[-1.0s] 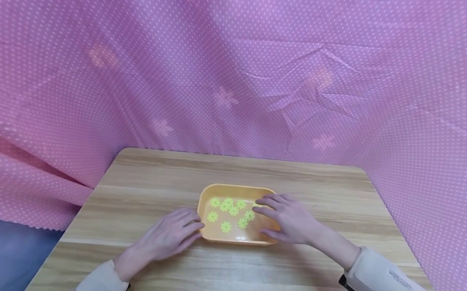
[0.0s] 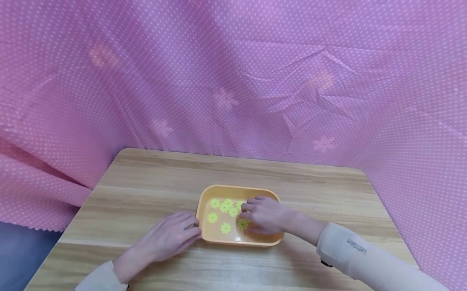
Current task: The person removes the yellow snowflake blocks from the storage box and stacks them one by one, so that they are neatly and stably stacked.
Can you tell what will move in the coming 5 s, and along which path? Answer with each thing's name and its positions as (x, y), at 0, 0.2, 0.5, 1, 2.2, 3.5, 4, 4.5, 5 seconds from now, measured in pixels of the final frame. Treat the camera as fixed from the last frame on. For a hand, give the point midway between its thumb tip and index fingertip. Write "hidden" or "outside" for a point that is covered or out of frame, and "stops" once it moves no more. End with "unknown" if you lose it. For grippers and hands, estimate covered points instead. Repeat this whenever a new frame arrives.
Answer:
yellow snowflake block: (243, 224) (243, 224) (243, 224) (242, 225) (239, 221) (271, 207) (288, 197) (304, 195) (305, 203)
right hand: (240, 224) (239, 225) (238, 225) (238, 224) (238, 221) (268, 208) (284, 198) (302, 196) (303, 205)

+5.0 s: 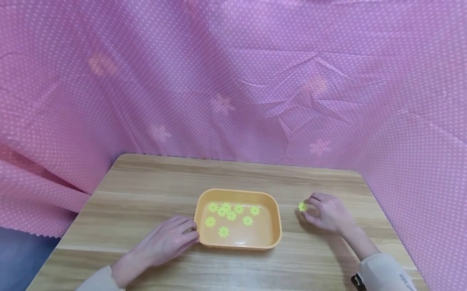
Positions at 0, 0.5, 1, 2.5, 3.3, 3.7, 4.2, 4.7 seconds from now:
right hand: (301, 209) (299, 214) (297, 214) (288, 202) (259, 212) (251, 217) (247, 223) (246, 225)

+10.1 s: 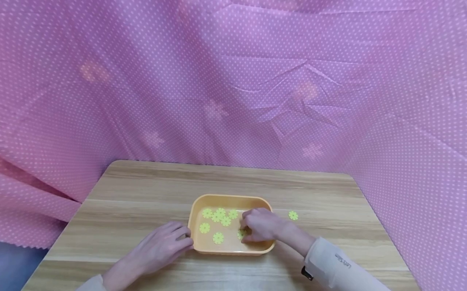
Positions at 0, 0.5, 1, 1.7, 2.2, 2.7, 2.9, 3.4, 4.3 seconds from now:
yellow snowflake block: (242, 234) (240, 235) (238, 232) (253, 219) (276, 208) (292, 209) (295, 211) (294, 215) (293, 216)
right hand: (240, 238) (237, 235) (236, 230) (252, 218) (274, 207) (290, 207) (293, 209) (292, 212) (286, 207)

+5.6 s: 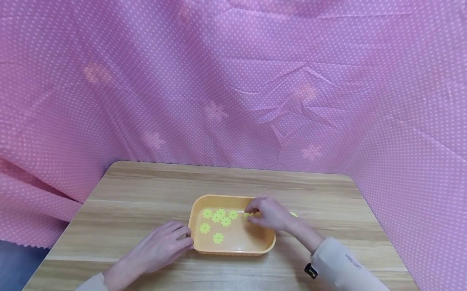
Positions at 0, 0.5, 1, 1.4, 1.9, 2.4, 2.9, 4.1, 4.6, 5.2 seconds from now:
yellow snowflake block: (249, 216) (249, 216) (246, 218) (240, 221) (240, 224) (240, 222) (238, 223) (240, 220) (254, 211) (275, 200)
right hand: (244, 216) (242, 217) (239, 220) (235, 223) (235, 225) (238, 227) (237, 226) (238, 218) (252, 210) (274, 200)

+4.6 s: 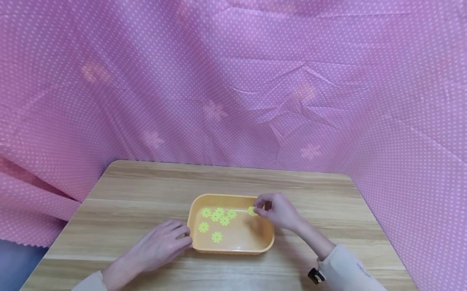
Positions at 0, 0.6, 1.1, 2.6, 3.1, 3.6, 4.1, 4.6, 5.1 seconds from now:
yellow snowflake block: (252, 211) (273, 200) (293, 204) (292, 216) stops
right hand: (251, 210) (273, 200) (292, 202) (291, 214) (291, 215) (290, 210) (281, 204) (257, 207) (242, 212)

